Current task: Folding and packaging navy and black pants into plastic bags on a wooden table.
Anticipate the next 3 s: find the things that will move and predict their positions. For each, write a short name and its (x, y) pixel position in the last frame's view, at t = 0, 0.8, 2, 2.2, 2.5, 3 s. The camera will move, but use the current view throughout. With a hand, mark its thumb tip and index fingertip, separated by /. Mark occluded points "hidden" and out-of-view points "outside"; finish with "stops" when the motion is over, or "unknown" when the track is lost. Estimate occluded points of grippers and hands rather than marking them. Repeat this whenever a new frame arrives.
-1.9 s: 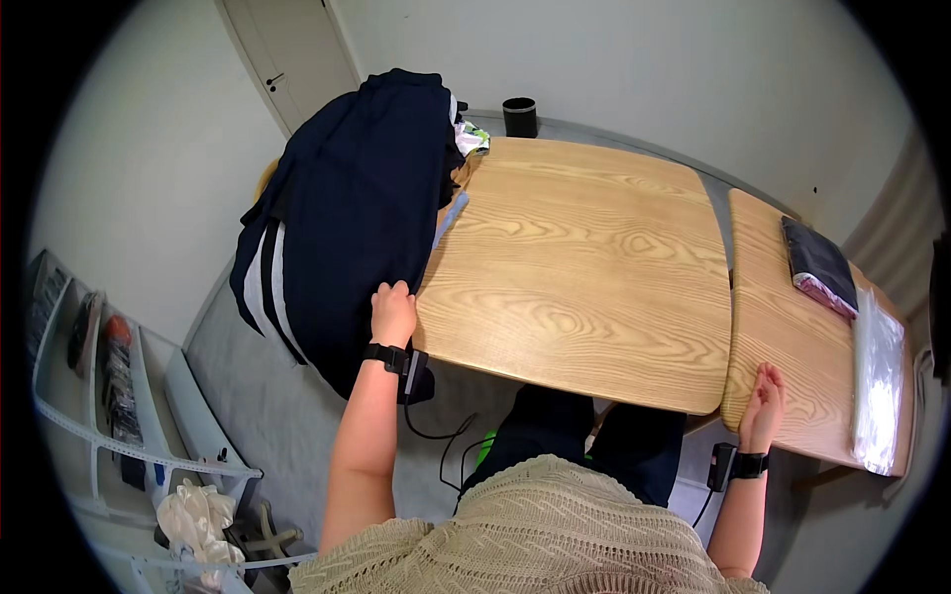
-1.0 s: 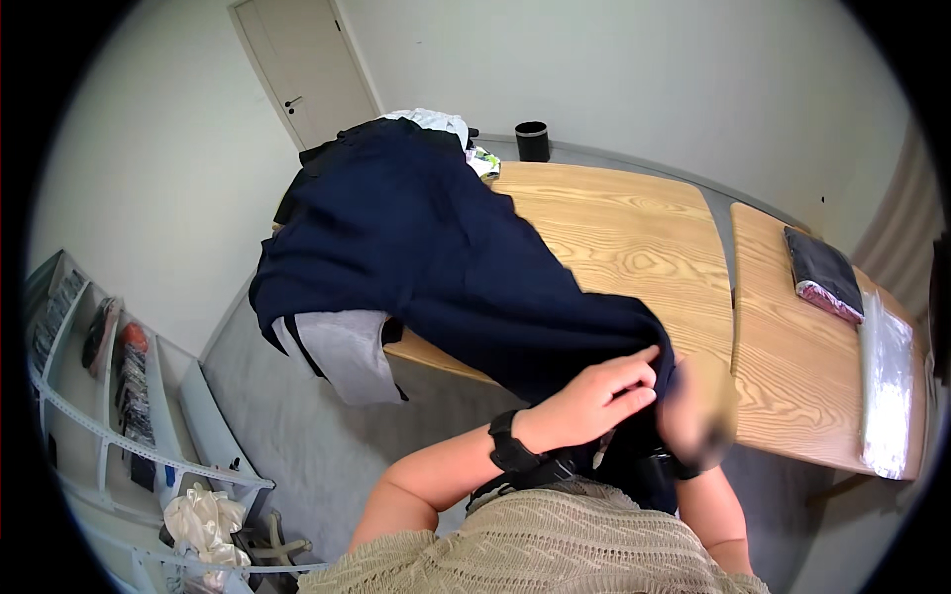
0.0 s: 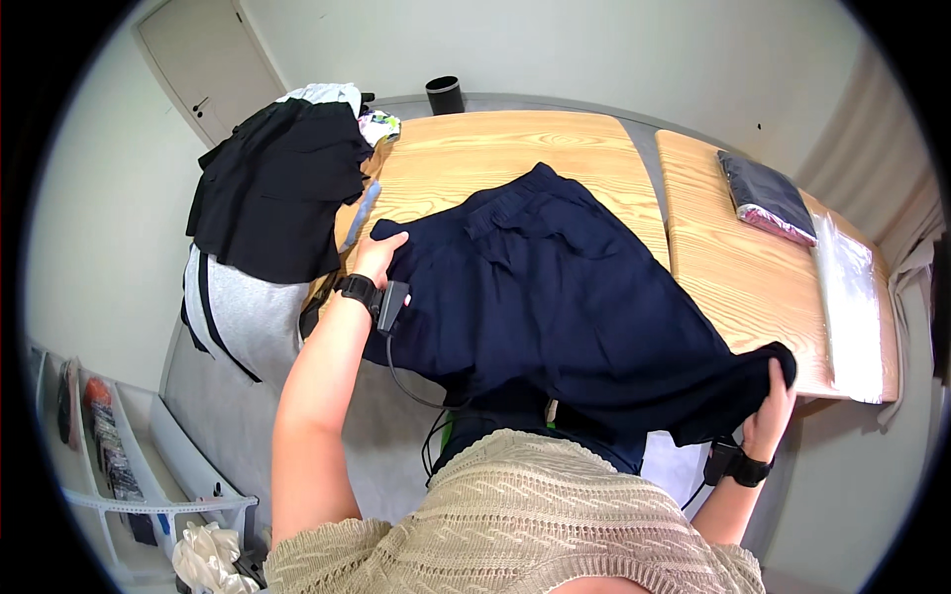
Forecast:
navy blue pants: (550, 304) (518, 346) (657, 332) (669, 322) (650, 360) (672, 377)
left hand: (402, 233)/(380, 240) (440, 310)/(444, 279) (575, 167)/(579, 186) (655, 225)/(624, 239) (681, 283)/(662, 280) (676, 376)/(693, 326)
right hand: (774, 360)/(774, 348) (566, 318)/(541, 267) (805, 298)/(786, 294) (753, 282)/(738, 265) (696, 295)/(692, 283) (694, 317)/(693, 308)

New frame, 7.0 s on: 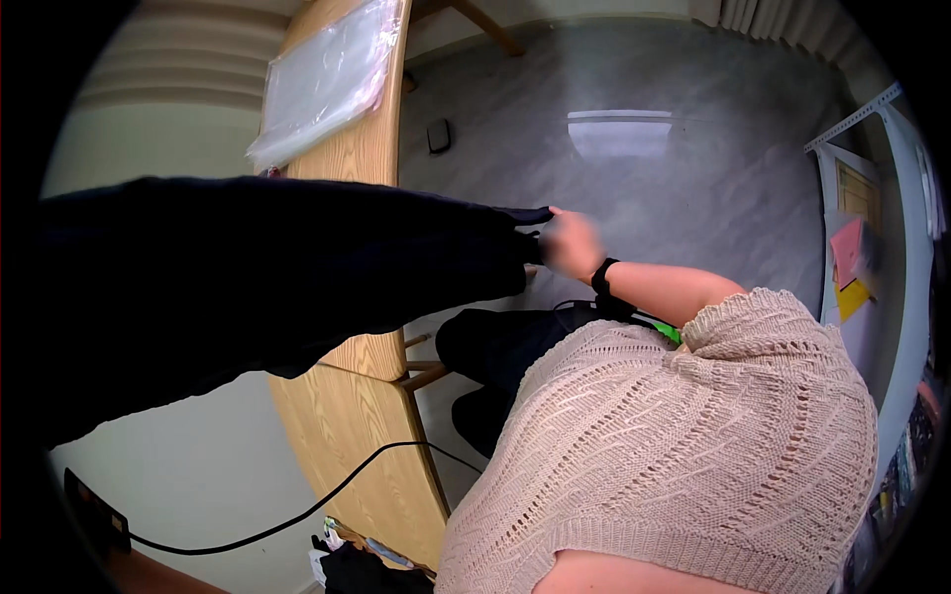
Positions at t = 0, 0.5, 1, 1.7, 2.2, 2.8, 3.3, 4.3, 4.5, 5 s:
navy blue pants: (238, 282) (261, 336) (286, 407) (368, 436) (447, 364) (394, 401) (406, 416) stops
right hand: (551, 252)/(547, 243) (548, 212)/(551, 209) outside (239, 207)/(247, 182) (266, 192)/(269, 190) (317, 158)/(308, 142) (331, 94)/(324, 80) (313, 325)/(301, 321) (311, 321)/(300, 318) (301, 320)/(296, 313)

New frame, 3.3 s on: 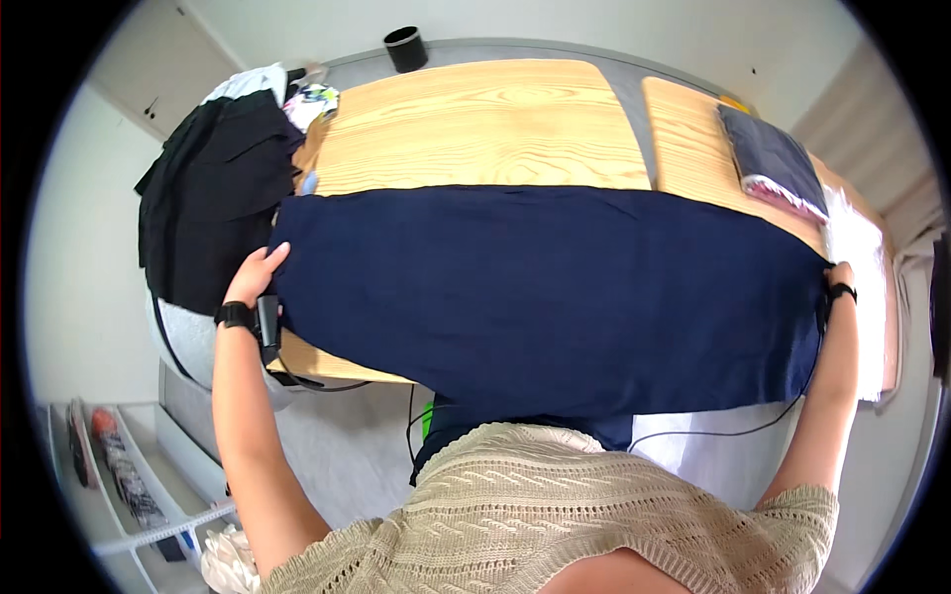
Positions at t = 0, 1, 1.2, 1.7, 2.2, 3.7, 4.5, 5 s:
navy blue pants: (542, 294) (547, 297) (545, 296) (543, 295) (535, 303) (573, 300) (621, 303) (633, 277)
left hand: (287, 243)/(283, 253) (392, 210)/(393, 199) (399, 208)/(400, 194) (389, 197)/(383, 189) (397, 327)/(405, 306) (441, 392)/(476, 361) (406, 368)/(433, 356) (401, 290)/(381, 291)
right hand: (824, 271)/(835, 269) (684, 218)/(689, 202) (687, 216)/(693, 202) (687, 197)/(696, 193) (649, 381)/(643, 358) (661, 395)/(651, 362) (813, 373)/(815, 355) (837, 350)/(837, 347)

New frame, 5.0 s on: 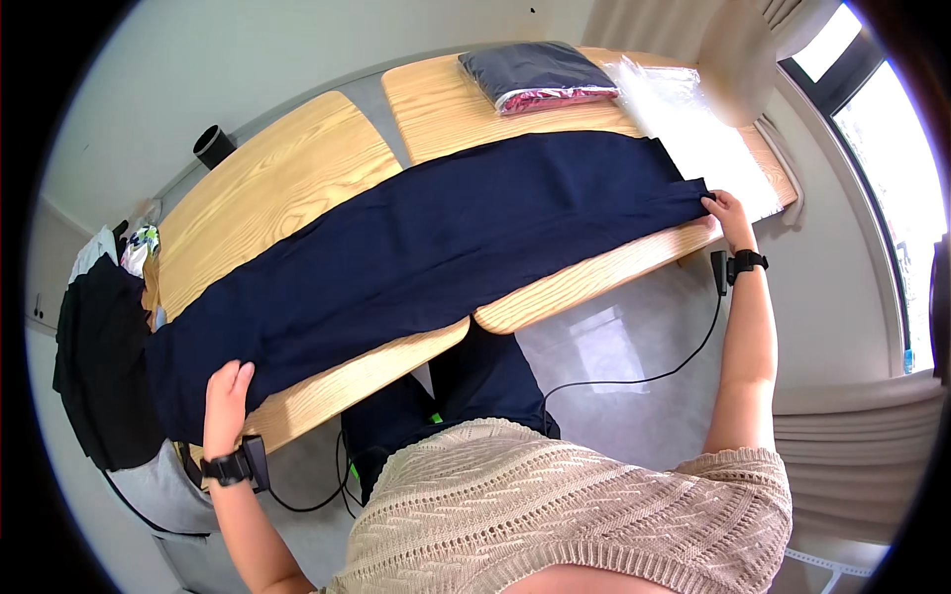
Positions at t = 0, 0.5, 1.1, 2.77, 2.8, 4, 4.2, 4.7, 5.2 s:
navy blue pants: (423, 252) (376, 280) (400, 283) (348, 291) (342, 292) (283, 322) (283, 333) stops
left hand: (249, 367)/(238, 376) (249, 418)/(234, 405) (296, 385)/(294, 343) (275, 322)/(314, 333) (271, 321)/(315, 332) (162, 384)/(160, 348) (202, 400)/(200, 395) (189, 406)/(180, 392) (183, 396)/(175, 403)
right hand: (703, 198)/(703, 196) (703, 192)/(706, 188) (702, 188)/(710, 187) (459, 123)/(465, 101) (405, 153)/(404, 133) (343, 390)/(349, 358) (352, 392)/(357, 362) (354, 392)/(362, 363) (352, 394)/(364, 369)

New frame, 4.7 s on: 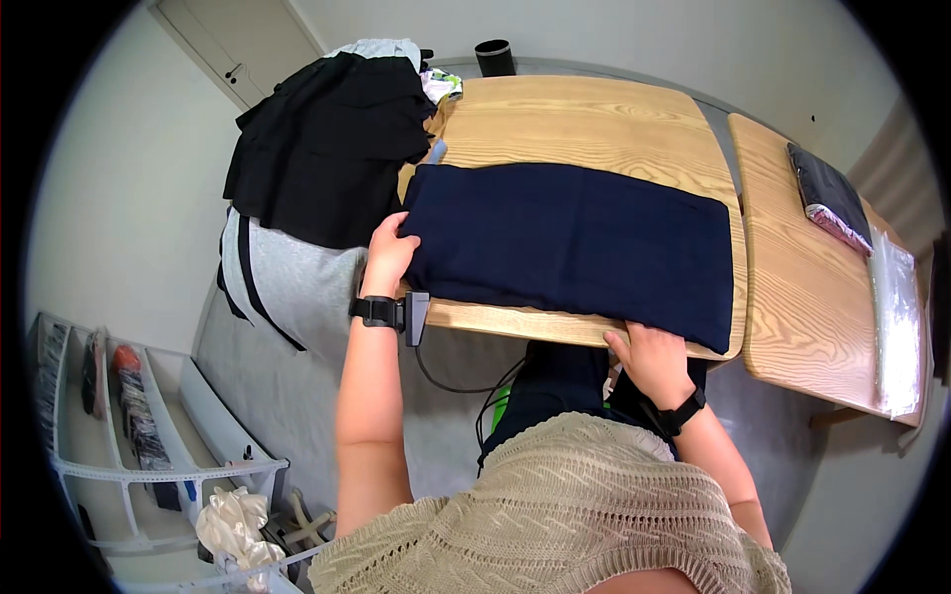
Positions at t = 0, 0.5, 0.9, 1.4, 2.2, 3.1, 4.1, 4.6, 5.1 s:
navy blue pants: (572, 242) (575, 247) (584, 247) (611, 253) (596, 266) (660, 265) (647, 282) (673, 260) (673, 260)
left hand: (418, 234)/(413, 216) (414, 222)/(394, 220) (420, 224)/(385, 221) (443, 225)/(409, 225) (409, 248)/(423, 249) (703, 266)/(684, 216) (586, 294)/(566, 267) (588, 274)/(566, 243) (595, 271)/(561, 239)
right hand: (608, 338)/(629, 321) (610, 338)/(630, 327) (715, 308)/(735, 290) (738, 305)/(761, 260) (582, 315)/(596, 276) (735, 281)/(702, 281) (700, 310)/(738, 286) (762, 297)/(771, 279) (887, 351)/(893, 348)

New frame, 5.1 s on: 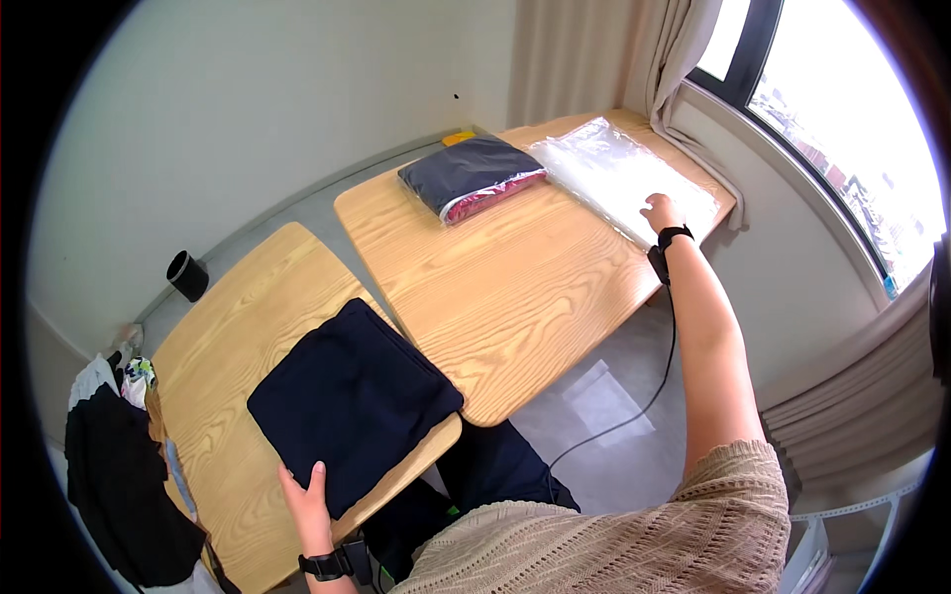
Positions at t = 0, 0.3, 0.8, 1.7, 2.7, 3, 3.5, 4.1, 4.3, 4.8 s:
navy blue pants: (354, 401) (354, 401) (354, 401) (354, 401) (354, 406) (425, 365) (471, 354) (469, 363) (486, 346) (483, 367)
clear plastic bag: (624, 178) (627, 182) (627, 181) (325, 425) (278, 460) (283, 435) (269, 438) stops
left hand: (317, 464)/(283, 456) (317, 465)/(284, 454) (317, 466)/(287, 455) (278, 509)/(258, 469) (247, 530)/(225, 508) (240, 502)/(222, 476) (335, 457)/(314, 417) (428, 381)/(412, 346) (493, 401)/(491, 346) (504, 493)/(517, 453)
right hand: (640, 211)/(645, 202) (648, 211)/(654, 208) (652, 190)/(653, 194) (280, 484)/(273, 470) (390, 373)/(396, 356) (484, 322)/(475, 306) (558, 330)/(569, 299) (530, 371)/(507, 336) (517, 370)/(499, 355) (512, 366)/(504, 352)

